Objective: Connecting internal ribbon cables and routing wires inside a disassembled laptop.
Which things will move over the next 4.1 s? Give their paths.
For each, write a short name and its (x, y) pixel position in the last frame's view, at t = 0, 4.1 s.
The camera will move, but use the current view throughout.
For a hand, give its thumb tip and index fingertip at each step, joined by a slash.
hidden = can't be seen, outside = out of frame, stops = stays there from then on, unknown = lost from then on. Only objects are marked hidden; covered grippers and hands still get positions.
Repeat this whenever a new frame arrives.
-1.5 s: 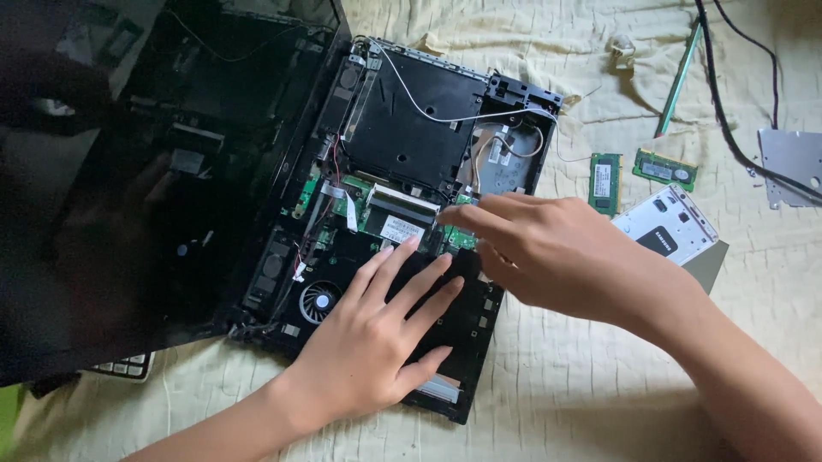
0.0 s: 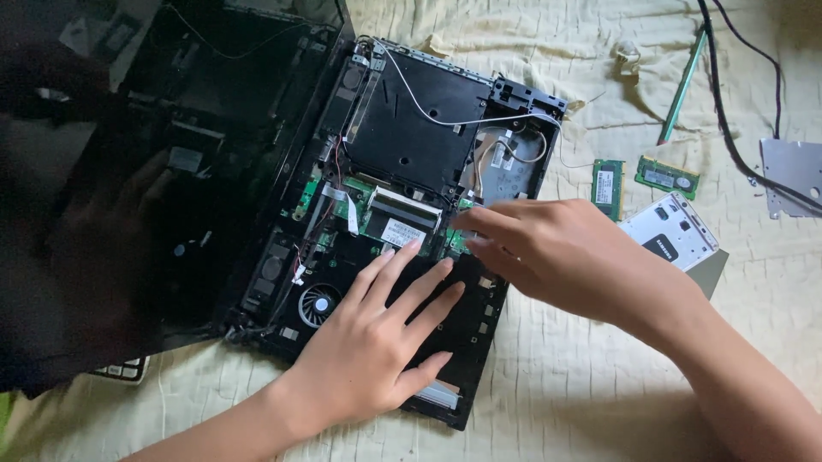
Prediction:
right hand: (474, 253)/(455, 232) outside/(585, 409)

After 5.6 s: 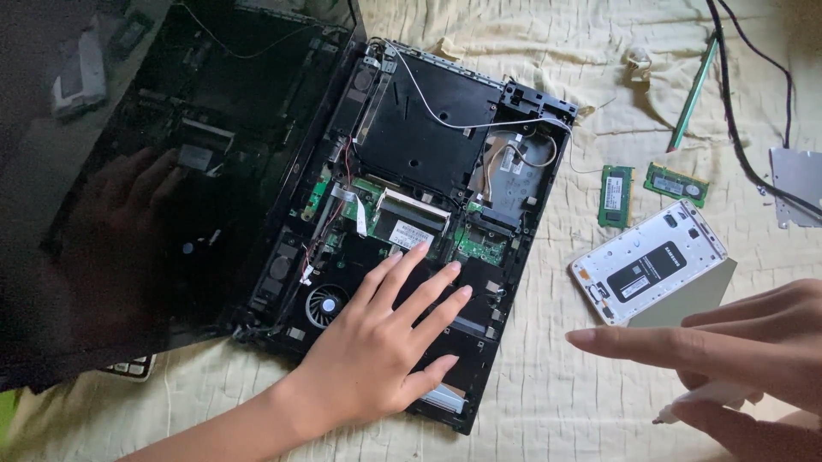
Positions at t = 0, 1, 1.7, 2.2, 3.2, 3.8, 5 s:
small white precision screwdriver: (704, 399) (689, 372) (583, 209) hidden hidden (552, 223) (547, 223)
right hand: (656, 413)/(562, 327) (648, 385)/(558, 301) (562, 220)/(538, 178) (537, 226)/(520, 192) (533, 226)/(518, 196) (543, 229)/(496, 182) (542, 237)/(504, 196)

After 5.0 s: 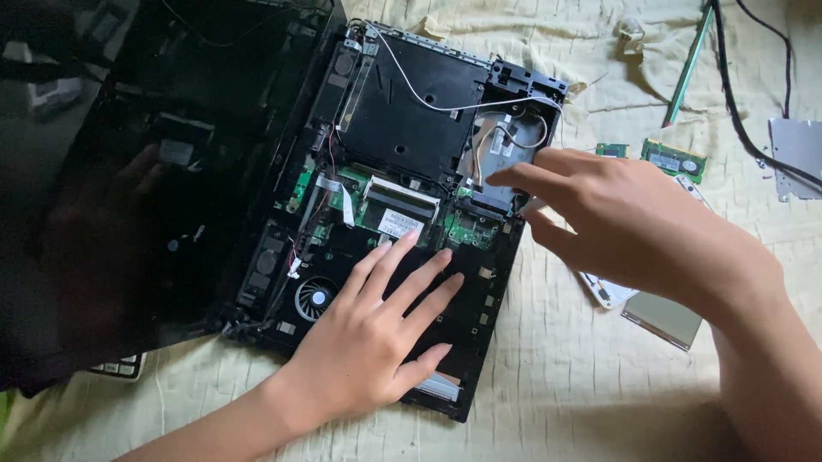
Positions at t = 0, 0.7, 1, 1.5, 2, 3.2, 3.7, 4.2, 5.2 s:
right hand: (532, 220)/(492, 180) (519, 212)/(499, 189) (516, 218)/(498, 181) (536, 219)/(497, 183) (538, 215)/(494, 184) (525, 216)/(504, 185) (525, 205)/(548, 215) (531, 214)/(490, 174) (527, 218)/(494, 191)

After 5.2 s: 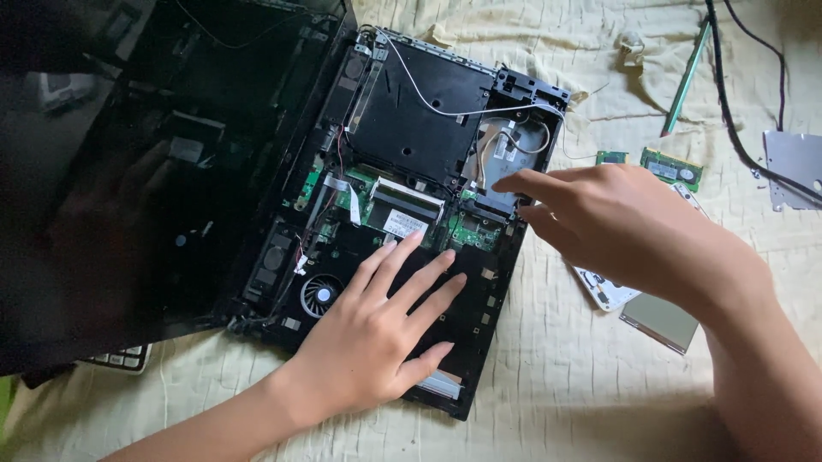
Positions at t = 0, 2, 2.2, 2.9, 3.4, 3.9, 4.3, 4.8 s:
small white precision screwdriver: hidden hidden hidden hidden hidden (473, 161) (509, 158) (497, 166)
left hand: (452, 348)/(463, 279) (490, 416)/(486, 415) (487, 407)/(484, 407) unknown
right hand: (531, 220)/(499, 193) (525, 212)/(536, 213) (525, 214)/(527, 210) (522, 212)/(531, 214) (525, 220)/(492, 192) (462, 175)/(445, 155) (477, 162)/(462, 145) (472, 166)/(456, 151)

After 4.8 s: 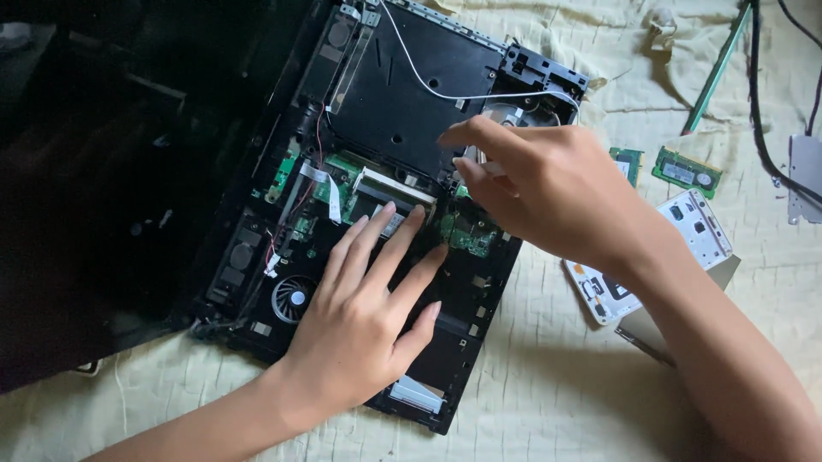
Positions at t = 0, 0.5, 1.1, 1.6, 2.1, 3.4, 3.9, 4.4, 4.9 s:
small white precision screwdriver: (491, 168) (481, 163) hidden hidden (475, 179) hidden (466, 156) (464, 171) hidden
right hand: (462, 167)/(444, 147) (446, 159)/(442, 138) (448, 158)/(424, 143) (438, 159)/(428, 143) (449, 167)/(422, 138) (445, 172)/(442, 150) (443, 174)/(446, 154) (453, 184)/(438, 153) (448, 185)/(426, 160)

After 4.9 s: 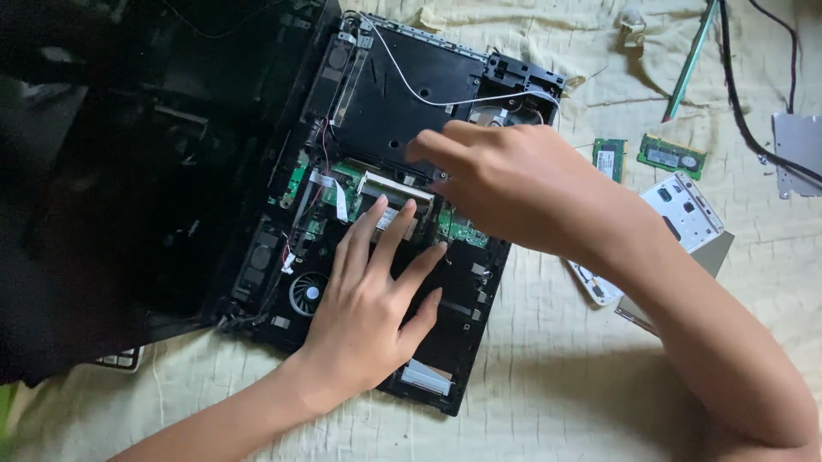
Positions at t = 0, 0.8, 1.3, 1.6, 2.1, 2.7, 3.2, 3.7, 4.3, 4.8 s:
small white precision screwdriver: hidden hidden hidden hidden (469, 170) (478, 187) (558, 154) (578, 148) (575, 67) (579, 49)
right hand: (441, 178)/(420, 157) (440, 182)/(435, 165) (450, 179)/(414, 156) (438, 184)/(427, 160) (455, 171)/(428, 146) (451, 209)/(426, 177) (518, 178)/(508, 150) (547, 162)/(525, 141) (564, 81)/(550, 58) (556, 70)/(560, 58)

